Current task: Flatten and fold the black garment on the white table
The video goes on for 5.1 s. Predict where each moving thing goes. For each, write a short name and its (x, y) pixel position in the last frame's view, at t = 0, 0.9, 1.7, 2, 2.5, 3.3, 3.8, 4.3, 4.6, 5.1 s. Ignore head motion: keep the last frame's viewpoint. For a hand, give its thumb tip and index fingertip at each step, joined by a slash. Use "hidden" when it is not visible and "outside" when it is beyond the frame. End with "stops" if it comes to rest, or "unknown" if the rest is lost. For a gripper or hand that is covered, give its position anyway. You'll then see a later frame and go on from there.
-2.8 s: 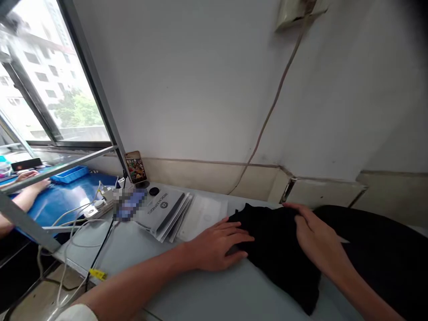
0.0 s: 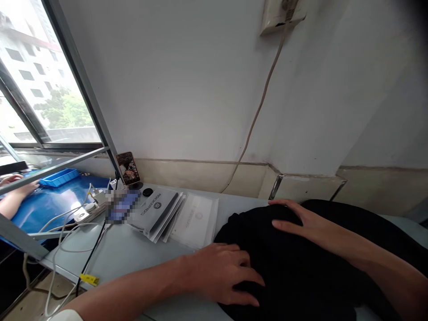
black garment: (288, 266) (273, 271) (266, 269) (267, 270) (271, 265) (274, 266) (273, 264) (274, 264) (275, 270) (283, 277)
left hand: (261, 310)/(264, 284) (260, 298)/(259, 263) (242, 247)/(238, 223) (238, 253)/(235, 228) (249, 270)/(253, 258) (259, 292)/(250, 238) (255, 310)/(248, 233) (256, 314)/(261, 256) outside/(260, 252) (225, 218)/(236, 203)
right hand: (272, 215)/(268, 206) (262, 222)/(261, 212) (248, 231)/(259, 211) (256, 242)/(262, 217) (268, 264)/(256, 225) (263, 243)/(266, 207) (279, 271)/(267, 212) (303, 280)/(271, 219) (281, 268)/(271, 225) (269, 253)/(258, 218)

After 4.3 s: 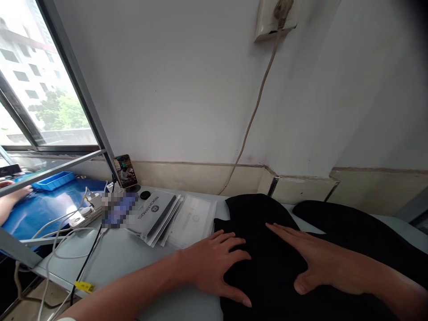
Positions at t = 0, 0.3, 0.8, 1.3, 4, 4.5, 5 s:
black garment: (271, 266) (272, 272) (280, 279) (278, 278) (271, 251) (273, 261) (283, 276)
left hand: (254, 317)/(257, 259) outside/(257, 254) (223, 220)/(233, 205) (216, 209)/(224, 200) (258, 245)/(244, 215) (254, 230)/(243, 226) (258, 225)/(257, 220)
right hand: (300, 281)/(268, 221) (278, 270)/(267, 227) (266, 255)/(255, 219) (267, 251)/(259, 216) unknown

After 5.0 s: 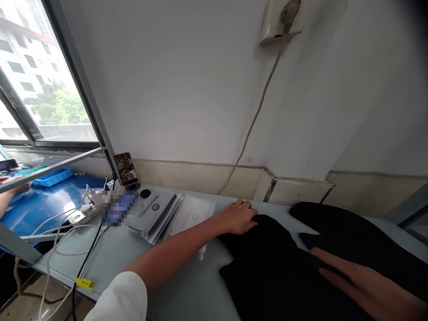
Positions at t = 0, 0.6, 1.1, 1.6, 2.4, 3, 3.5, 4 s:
black garment: (280, 275) (275, 279) (273, 282) (273, 278) (276, 276) (297, 278) (331, 280) (365, 277)
left hand: (257, 225)/(256, 220) (272, 227)/(275, 224) (254, 226)/(253, 224) (260, 228)/(250, 235) (229, 225)/(230, 219) (222, 230)/(223, 219) stops
right hand: (322, 268)/(307, 251) (273, 232)/(273, 230) (282, 234)/(274, 231) (275, 233)/(275, 237) (273, 224)/(273, 229) (294, 220)/(297, 229) (311, 222)/(301, 204) (323, 202)/(315, 177)

